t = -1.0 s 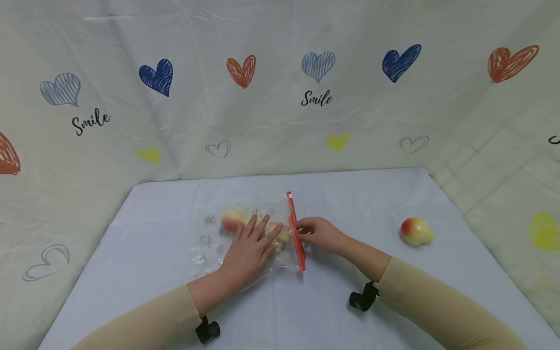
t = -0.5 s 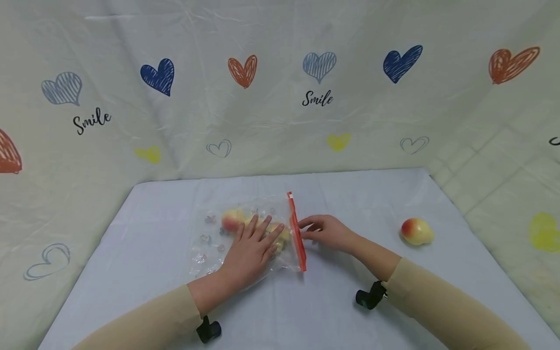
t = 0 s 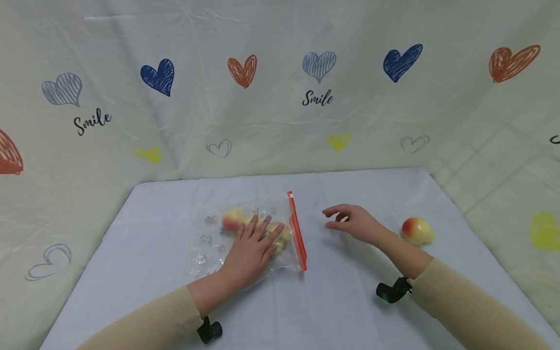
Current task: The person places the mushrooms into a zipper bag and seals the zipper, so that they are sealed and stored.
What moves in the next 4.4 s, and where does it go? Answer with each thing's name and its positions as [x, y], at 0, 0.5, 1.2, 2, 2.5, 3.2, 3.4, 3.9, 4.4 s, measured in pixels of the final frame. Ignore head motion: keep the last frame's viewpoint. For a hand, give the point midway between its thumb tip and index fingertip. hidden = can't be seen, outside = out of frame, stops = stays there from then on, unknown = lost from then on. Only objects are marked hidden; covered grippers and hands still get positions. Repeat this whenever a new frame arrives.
yellow and red mushroom: [417, 230] [417, 230] [417, 230] [415, 229] [389, 227] [328, 224] [314, 228] [301, 233] [301, 236]
right hand: [333, 221] [372, 218] [414, 225] [417, 230] [391, 227] [332, 225] [318, 228] [303, 234] [308, 232]

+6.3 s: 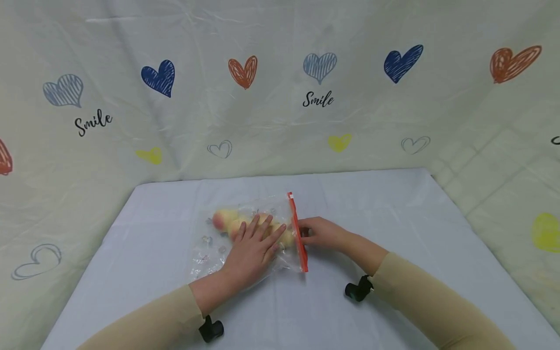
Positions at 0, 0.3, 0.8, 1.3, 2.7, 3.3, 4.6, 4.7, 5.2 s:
yellow and red mushroom: [284, 235] [281, 233] [269, 234] stops
right hand: [301, 239] [299, 239] [299, 234] [307, 226] [299, 222] [300, 222] [290, 218] [289, 216] [287, 206]

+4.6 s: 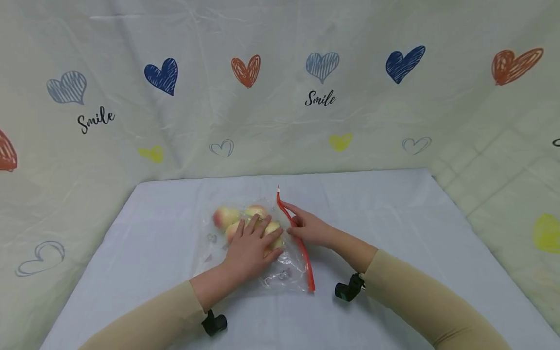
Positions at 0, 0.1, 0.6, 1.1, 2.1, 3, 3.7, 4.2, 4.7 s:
left hand: [290, 241] [290, 240] [290, 239] [289, 238] [278, 198] [284, 192] [284, 195] [283, 189] [287, 198]
right hand: [291, 217] [291, 215] [289, 205] [288, 196] [288, 199] [283, 197] [285, 201] [294, 212] [292, 211]

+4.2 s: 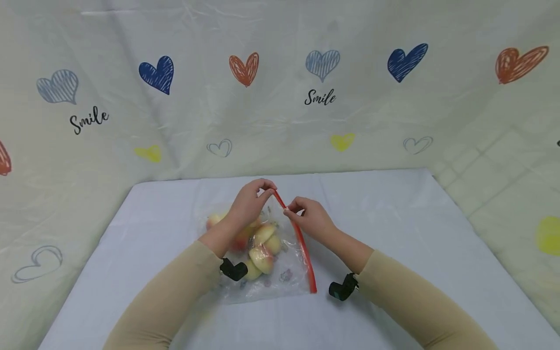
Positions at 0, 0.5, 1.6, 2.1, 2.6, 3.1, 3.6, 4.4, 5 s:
left hand: [283, 191] [287, 200] [286, 198] [291, 196] [291, 193] [292, 192] [292, 189] [294, 186] [297, 188]
right hand: [293, 214] [292, 213] [298, 226] [305, 237] [308, 246] [312, 256] [316, 268] [320, 286] [313, 253]

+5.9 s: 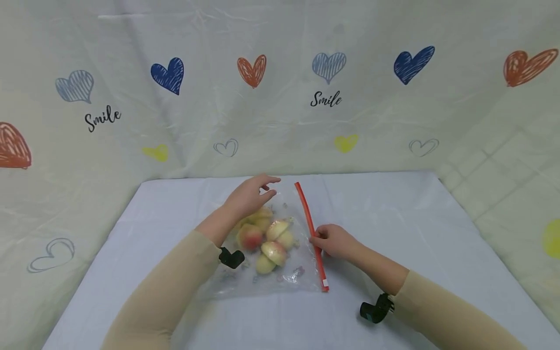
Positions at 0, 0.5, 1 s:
left hand: [286, 187] [275, 203] [265, 230]
right hand: [320, 245] [329, 250] [325, 227]

